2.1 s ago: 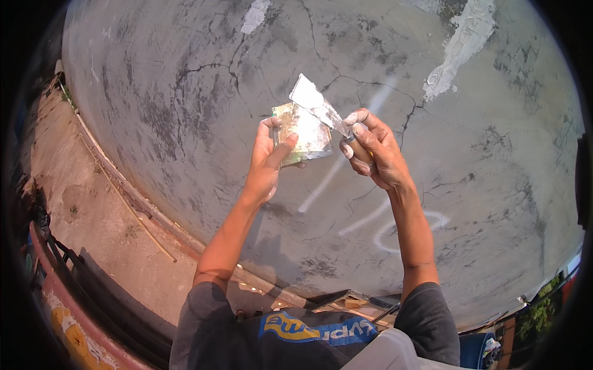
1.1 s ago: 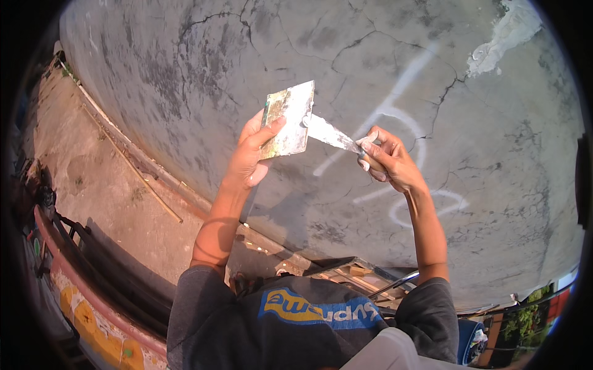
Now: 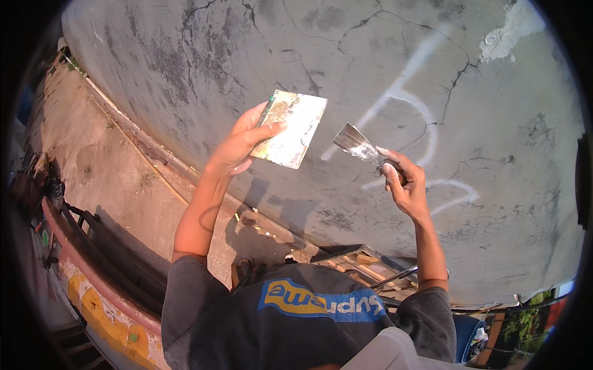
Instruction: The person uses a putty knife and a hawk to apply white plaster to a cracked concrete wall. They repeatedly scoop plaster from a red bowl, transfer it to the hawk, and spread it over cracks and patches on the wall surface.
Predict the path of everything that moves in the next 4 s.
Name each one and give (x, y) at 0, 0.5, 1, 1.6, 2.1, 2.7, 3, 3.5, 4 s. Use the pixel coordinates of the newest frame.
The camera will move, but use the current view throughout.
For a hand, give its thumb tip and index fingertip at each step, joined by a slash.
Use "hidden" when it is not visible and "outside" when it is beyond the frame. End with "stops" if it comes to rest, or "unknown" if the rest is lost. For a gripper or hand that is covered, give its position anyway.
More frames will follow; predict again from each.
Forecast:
metal putty knife: (367, 152) (341, 147) (321, 170) (465, 90) hidden hidden hidden hidden hidden
plaster-covered rectangular hawk plate: (289, 129) (282, 157) (274, 163) (268, 109) (359, 46) stops
left hand: (286, 124)/(291, 109) (279, 152)/(285, 135) (270, 158)/(277, 152) (255, 115)/(247, 96) (353, 59)/(312, 36) (357, 61)/(334, 38) (357, 62)/(336, 39) (355, 63)/(336, 41) (352, 64)/(333, 41)
right hand: (385, 166)/(379, 151) (358, 163)/(349, 149) (338, 179)/(331, 171) (488, 120)/(469, 93) unknown

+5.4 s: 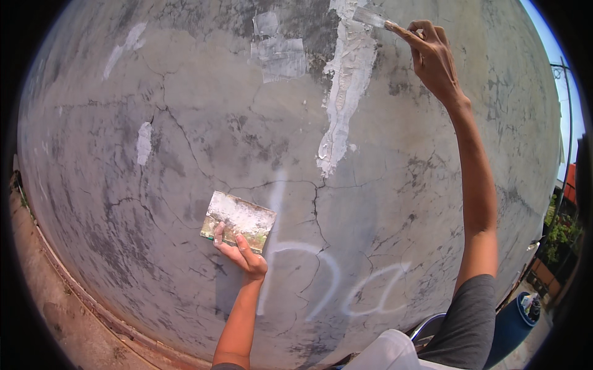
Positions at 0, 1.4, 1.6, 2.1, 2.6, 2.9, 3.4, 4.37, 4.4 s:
metal putty knife: (382, 23) (364, 40) (386, 7) (370, 11) (402, 8) outside (373, 1) (361, 25) (359, 28)
plaster-covered rectangular hawk plate: (238, 222) (225, 239) (221, 239) (193, 227) (192, 228) (192, 228) (192, 229) (214, 238) (217, 238)
left hand: (240, 238)/(219, 224) (221, 252)/(213, 240) (217, 252)/(206, 236) (187, 239)/(184, 228) (187, 240)/(182, 228) (188, 241)/(183, 230) (188, 242)/(183, 231) (209, 252)/(204, 240) (210, 253)/(206, 240)
right hand: (414, 41)/(389, 27) (364, 58)/(373, 44) (404, 37)/(390, 14) (402, 32)/(374, 12) (434, 26)/(407, 12) (406, 10)/(378, 0) (410, 18)/(389, 4) (369, 47)/(366, 29) (365, 51)/(362, 33)

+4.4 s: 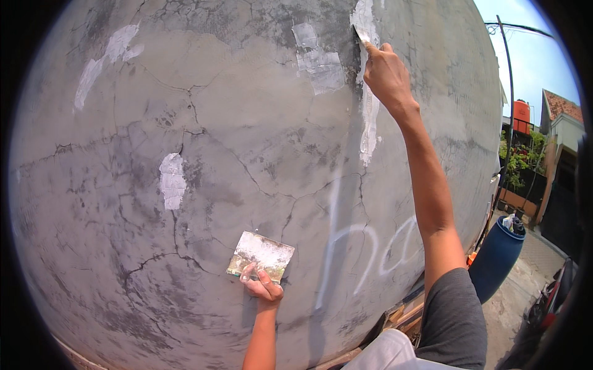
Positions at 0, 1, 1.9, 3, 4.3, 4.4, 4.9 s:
metal putty knife: (366, 41) (367, 75) outside (376, 4) outside outside (386, 4)
plaster-covered rectangular hawk plate: (261, 258) (254, 263) (244, 269) stops
left hand: (262, 275)/(251, 265) (258, 276)/(244, 267) (252, 282)/(230, 274) (252, 283)/(228, 274) (255, 283)/(232, 275) stops
right hand: (374, 61)/(367, 44) (393, 88)/(381, 76) (394, 6)/outside (395, 19)/(384, 7) (406, 8)/(390, 1) (405, 4)/outside (406, 15)/(391, 3)

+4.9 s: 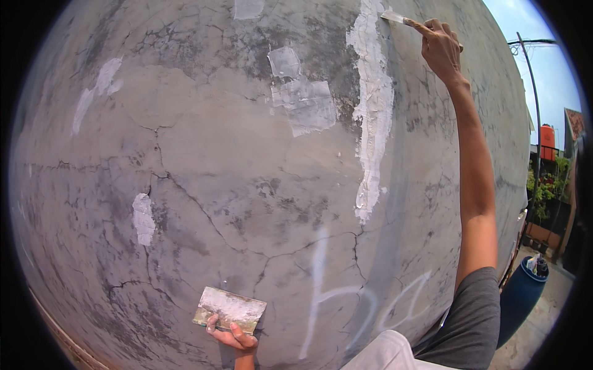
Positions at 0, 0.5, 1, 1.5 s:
metal putty knife: (401, 19) (390, 22) (388, 8) (387, 21)
right hand: (425, 32)/(407, 18) (411, 39)/(395, 24) (415, 17)/(397, 7) (410, 34)/(395, 22)

